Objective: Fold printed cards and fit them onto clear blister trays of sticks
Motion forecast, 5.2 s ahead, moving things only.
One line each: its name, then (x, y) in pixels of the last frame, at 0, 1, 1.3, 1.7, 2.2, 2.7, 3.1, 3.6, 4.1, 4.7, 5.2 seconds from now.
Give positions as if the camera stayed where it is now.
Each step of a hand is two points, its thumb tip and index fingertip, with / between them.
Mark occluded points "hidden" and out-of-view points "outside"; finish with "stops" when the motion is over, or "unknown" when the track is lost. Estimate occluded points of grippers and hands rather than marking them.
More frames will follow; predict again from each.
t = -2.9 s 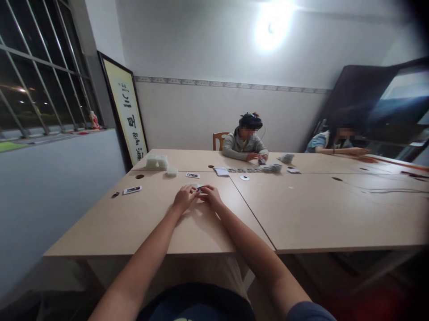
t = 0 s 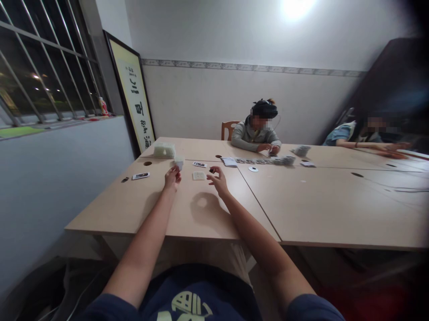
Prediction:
small dark printed card: (212, 169) (207, 169) (197, 176) (197, 176) (187, 170) (197, 173) (200, 170) (202, 170) (205, 175) (209, 174) (213, 171)
white backing sheet: (178, 165) (196, 175) (191, 186) (192, 185) (210, 164) (228, 162) stops
left hand: (179, 165)/(179, 165) (196, 171)/(199, 171) (196, 170)/(198, 170) (193, 170)/(193, 169) (185, 168)/(184, 168) (195, 170)/(194, 169) (196, 170)/(195, 170) (199, 171)/(198, 169) (201, 173)/(200, 170) stops
right hand: (207, 174)/(209, 168) (203, 174)/(202, 175) (197, 180)/(197, 183) (199, 180)/(198, 181) (216, 163)/(215, 164) (234, 157)/(234, 159) (232, 160)/(234, 161) (206, 167)/(206, 167) (208, 170)/(206, 171) (210, 171)/(210, 171) (215, 168)/(216, 168)

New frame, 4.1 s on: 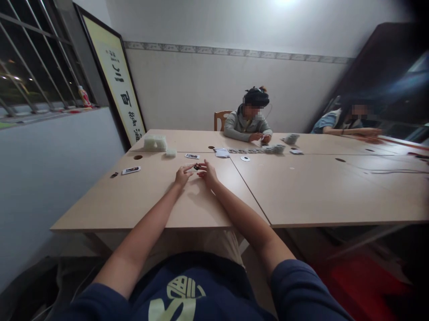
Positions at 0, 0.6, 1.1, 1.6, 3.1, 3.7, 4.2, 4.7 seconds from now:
small dark printed card: (197, 167) (201, 165) (205, 162) hidden (216, 150) (212, 148) (215, 152) (208, 154)
clear blister tray of sticks: (192, 171) (192, 171) (192, 171) (194, 169) (197, 161) stops
right hand: (201, 161)/(198, 163) (202, 162)/(202, 162) (207, 159)/(208, 159) unknown

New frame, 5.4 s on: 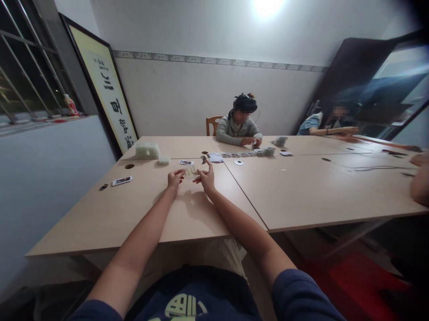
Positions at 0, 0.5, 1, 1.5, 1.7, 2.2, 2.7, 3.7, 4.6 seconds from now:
left hand: (183, 167)/(182, 168) (186, 167)/(186, 166) (188, 168)/(188, 167) (185, 167)/(186, 167) (184, 166)/(186, 166) (185, 168)/(185, 168) (186, 169)/(186, 168) (195, 175)/(195, 172) (191, 171)/(188, 168)
right hand: (197, 169)/(204, 160) (197, 169)/(207, 161) (198, 171)/(207, 162) (192, 173)/(203, 159) (188, 176)/(198, 160) (194, 170)/(202, 162) (191, 171)/(200, 164) (193, 170)/(208, 163) (197, 169)/(207, 163)

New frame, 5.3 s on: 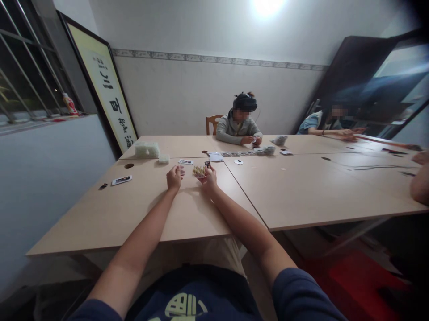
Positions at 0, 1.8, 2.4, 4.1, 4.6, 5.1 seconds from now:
small dark printed card: (208, 165) (202, 163) (206, 164) (193, 171) (193, 172) (190, 171)
clear blister tray of sticks: (198, 172) (188, 170) (190, 172) (191, 175) stops
right hand: (205, 164)/(204, 164) (195, 172)/(204, 164) (204, 164)/(206, 163) (195, 166)/(194, 167) (195, 166)/(195, 167) (193, 170)/(192, 167)

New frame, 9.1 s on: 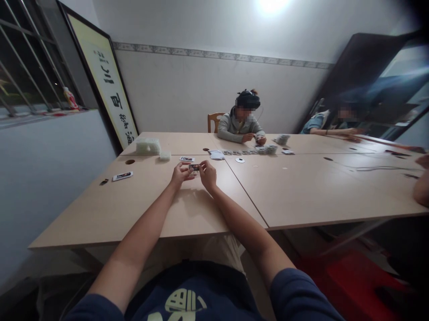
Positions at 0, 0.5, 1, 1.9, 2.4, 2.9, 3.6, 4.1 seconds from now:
right hand: (199, 165)/(199, 166) (199, 164)/(199, 166) (199, 165)/(199, 167) (195, 166)/(197, 170) (194, 168)/(196, 171) (194, 169)/(195, 172) (193, 170)/(193, 173) (192, 170)/(192, 174)

